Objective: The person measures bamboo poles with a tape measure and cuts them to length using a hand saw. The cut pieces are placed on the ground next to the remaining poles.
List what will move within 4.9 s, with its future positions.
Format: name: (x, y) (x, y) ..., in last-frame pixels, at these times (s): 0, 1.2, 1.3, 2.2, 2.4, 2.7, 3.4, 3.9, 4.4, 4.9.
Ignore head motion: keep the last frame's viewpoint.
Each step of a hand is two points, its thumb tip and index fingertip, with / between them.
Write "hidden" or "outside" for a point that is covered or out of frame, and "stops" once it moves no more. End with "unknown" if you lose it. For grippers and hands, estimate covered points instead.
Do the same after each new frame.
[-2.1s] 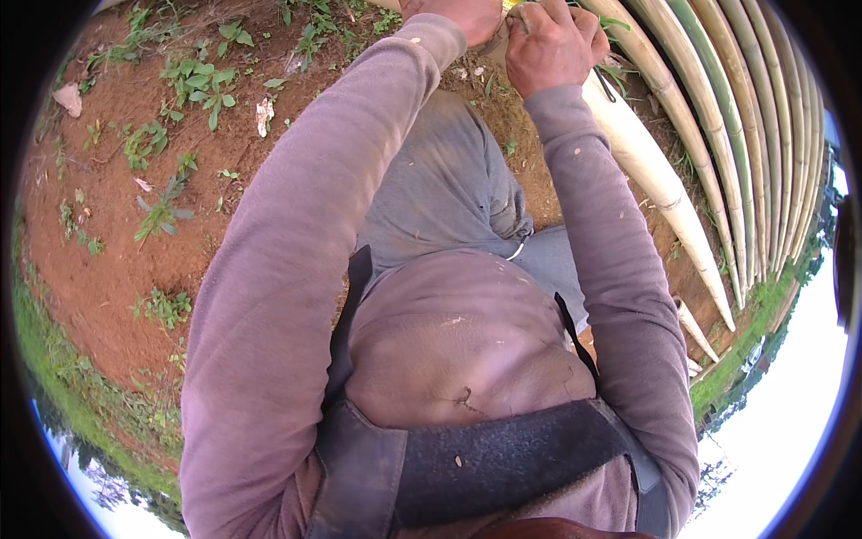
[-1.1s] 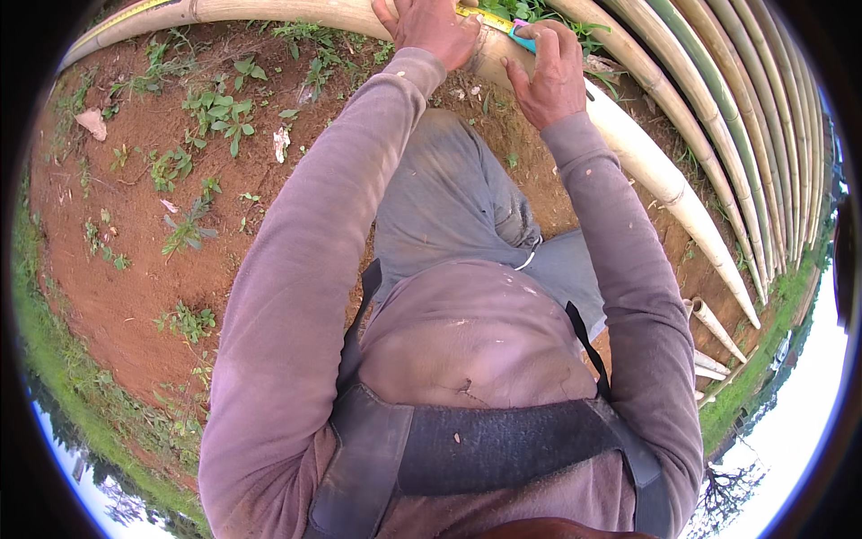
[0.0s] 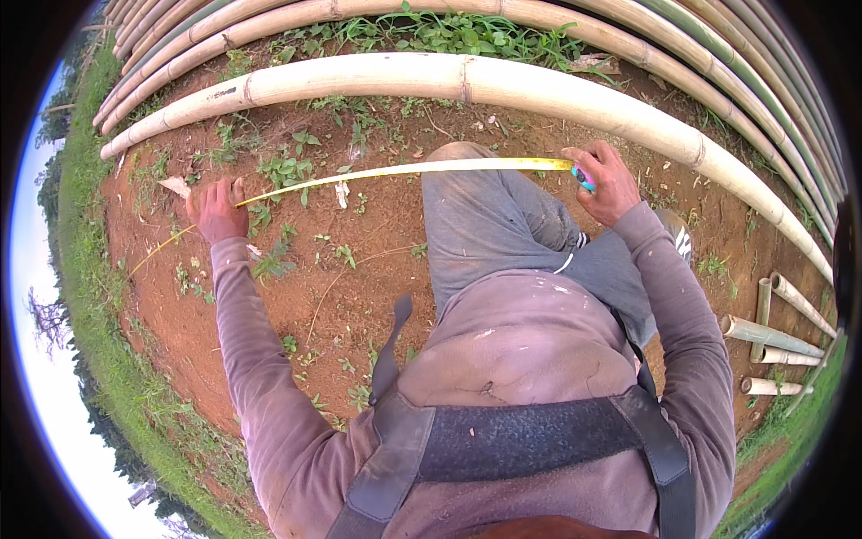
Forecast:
pink tape measure with yellow tape: (582, 175) (650, 151) (652, 147) (642, 117) (672, 126) (732, 161) (732, 165) (716, 159) (702, 151) (549, 94)
left hand: (239, 180)/(229, 180) (558, 155)/(556, 139) (536, 135)/(529, 124) (464, 69)/(452, 74) (458, 68)/(446, 73) (446, 65)/(438, 69) (446, 59)/(433, 54) (689, 184)/(688, 134) (673, 170)/(674, 130) (512, 118)/(530, 73)
right hand: (585, 188)/(567, 153) (647, 154)/(648, 147) (649, 146)/(650, 141) (637, 115)/(640, 114) (659, 125)/(663, 122) (716, 160)/(722, 162) (716, 163)/(726, 161) (711, 159)/(722, 156) (699, 151)/(708, 147) (554, 93)/(572, 85)

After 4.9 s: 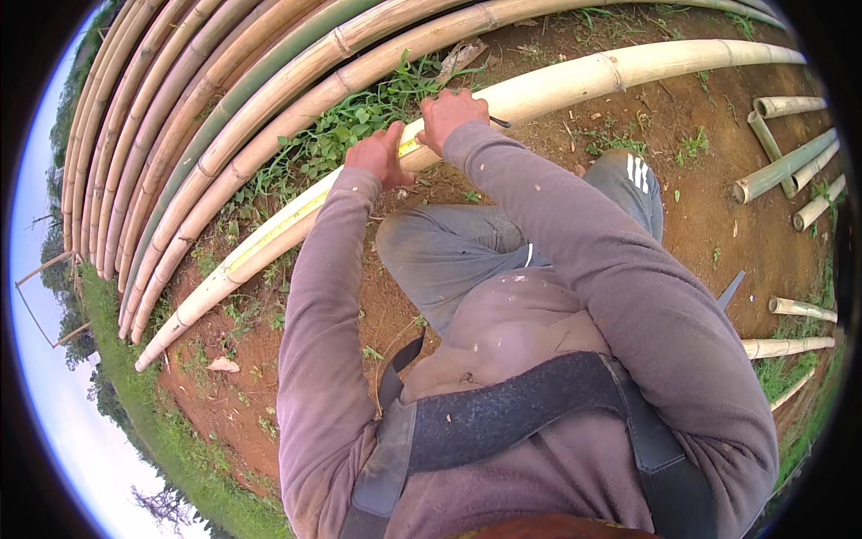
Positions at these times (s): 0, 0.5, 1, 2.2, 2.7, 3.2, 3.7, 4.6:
pink tape measure with yellow tape: (426, 135) (536, 90) (655, 63) (689, 60) (694, 61) (689, 61) (696, 43) (681, 236)
hand saw with orange handle: (730, 291) (730, 291) (730, 291) (730, 291) (730, 291) (730, 291) (730, 291) (700, 327)
left hand: (414, 177)/(402, 127) (394, 187)/(383, 135) (380, 190)/(372, 140) (375, 203)/(366, 153) (614, 101)/(645, 82) (627, 83)/(659, 66) (626, 84)/(653, 66) (620, 81)/(655, 64)
right hand: (425, 135)/(436, 112) (526, 93)/(544, 76) (650, 70)/(665, 63) (684, 59)/(697, 52) (680, 53)/(692, 45) (684, 52)/(696, 44) (695, 52)/(708, 45) (666, 339)/(670, 353)

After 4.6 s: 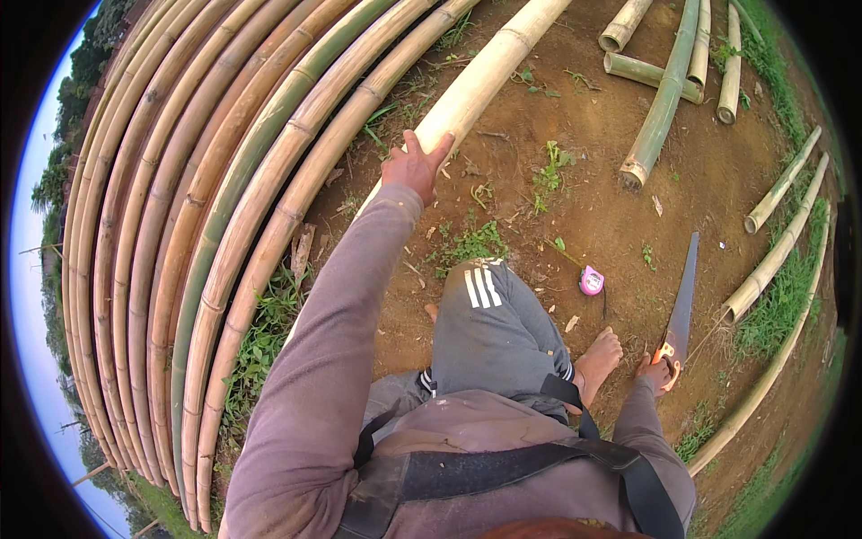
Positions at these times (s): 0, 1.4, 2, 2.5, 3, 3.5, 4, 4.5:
long pale bamboo pole: (428, 146) (428, 146) (376, 235) (341, 282) (310, 328) (313, 326) (315, 350) (345, 387)
hand saw with orange handle: (679, 321) (517, 148) (599, 260) (660, 354) (653, 427) (527, 485) (546, 497) outside
left hand: (424, 189)/(449, 136) (417, 191)/(429, 121) (377, 288)/(342, 237) (335, 332)/(325, 288) (302, 367)/(282, 331) (313, 375)/(278, 338) (309, 406)/(279, 371) (335, 440)/(302, 406)
right hand: (648, 355)/(661, 362) (541, 204)/(547, 176) (619, 292)/(623, 283) (692, 362)/(700, 339) (735, 381)/(770, 326) (642, 381)/(657, 337) (630, 393)/(641, 358) (575, 409)/(586, 367)

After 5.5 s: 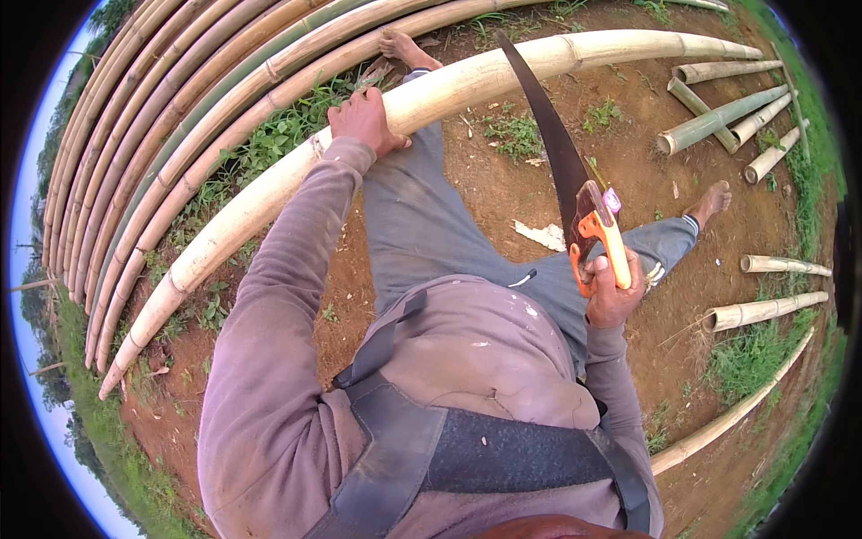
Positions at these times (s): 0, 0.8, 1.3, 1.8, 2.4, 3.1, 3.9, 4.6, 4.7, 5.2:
long pale bamboo pole: (411, 105) (430, 119) (433, 120) (436, 124) (442, 125) (445, 122) (444, 117) (446, 118) (440, 118) (440, 122)
hand saw with orange handle: (568, 172) (504, 159) (497, 160) (499, 164) (494, 146) (498, 147) (518, 184) (497, 131) (526, 196) (514, 174)
left hand: (407, 143)/(369, 101) (425, 157)/(402, 114) (429, 159)/(406, 112) (434, 162)/(411, 116) (438, 164)/(417, 118) (440, 156)/(419, 112) (442, 153)/(421, 111) (442, 151)/(420, 104) (438, 154)/(417, 107) (436, 158)/(419, 110)
right hand: (598, 257)/(606, 244) (542, 228)/(554, 205) (539, 224)/(551, 203) (542, 229)/(552, 210) (532, 204)/(542, 195) (540, 213)/(547, 209) (550, 254)/(557, 244) (534, 196)/(541, 192) (561, 273)/(568, 264) (552, 252)/(557, 243)

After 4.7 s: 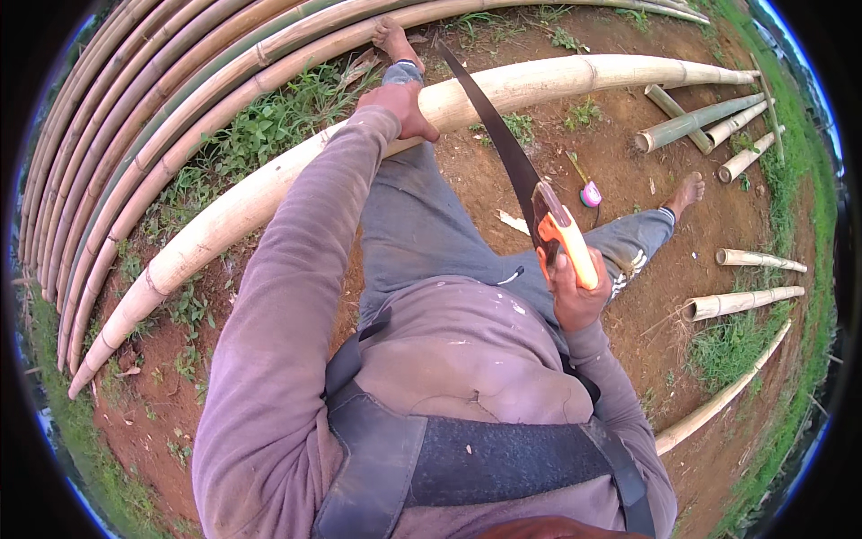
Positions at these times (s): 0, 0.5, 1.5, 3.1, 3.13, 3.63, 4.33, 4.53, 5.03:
hand saw with orange handle: (525, 178) (513, 156) (513, 145) (538, 213) (537, 210) (541, 207) (490, 81) (485, 82) (566, 214)
right hand: (559, 254)/(565, 246) (549, 233)/(554, 225) (548, 215)/(553, 209) (560, 264)/(565, 257) (564, 275)/(569, 268) (570, 280)/(575, 268) (518, 127)/(526, 126) (509, 143)/(514, 134) (614, 295)/(618, 285)

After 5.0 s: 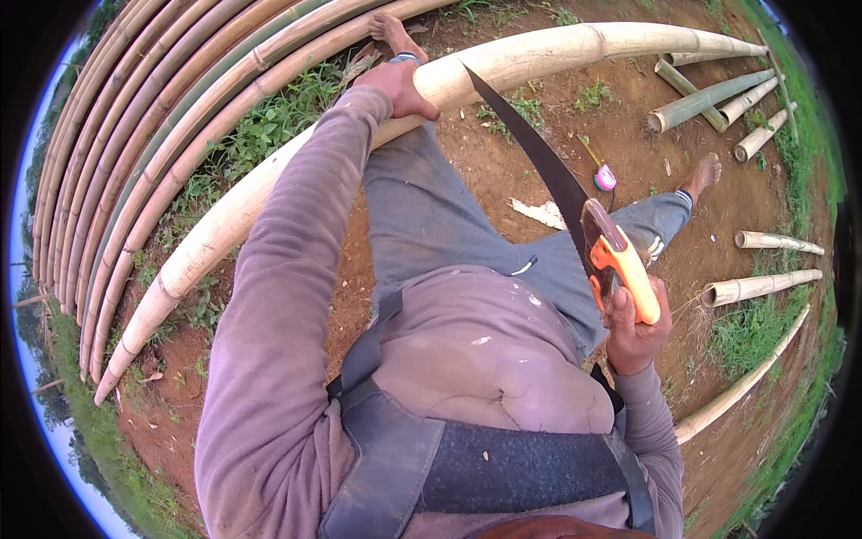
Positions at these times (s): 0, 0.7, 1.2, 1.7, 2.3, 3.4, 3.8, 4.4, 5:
long pale bamboo pole: (436, 85) (431, 82) (426, 79) (426, 76) (425, 84) (440, 83) (430, 86) (430, 81) (419, 79)
hand saw with orange handle: (568, 199) (497, 111) (499, 120) (511, 139) (538, 192) (490, 91) (517, 153) (468, 66) (483, 109)
left hand: (433, 117)/(412, 77) (428, 116)/(410, 77) (424, 113)/(407, 71) (425, 111)/(409, 69) (422, 115)/(406, 76) (436, 117)/(416, 74) (428, 123)/(406, 82) (429, 115)/(410, 72) (416, 110)/(397, 79)
right hand: (623, 282)/(628, 271) (532, 176)/(543, 167) (532, 185)/(543, 177) (543, 209)/(552, 200) (570, 266)/(578, 256) (519, 147)/(530, 150) (550, 222)/(560, 207) (500, 127)/(513, 125) (510, 176)/(521, 172)

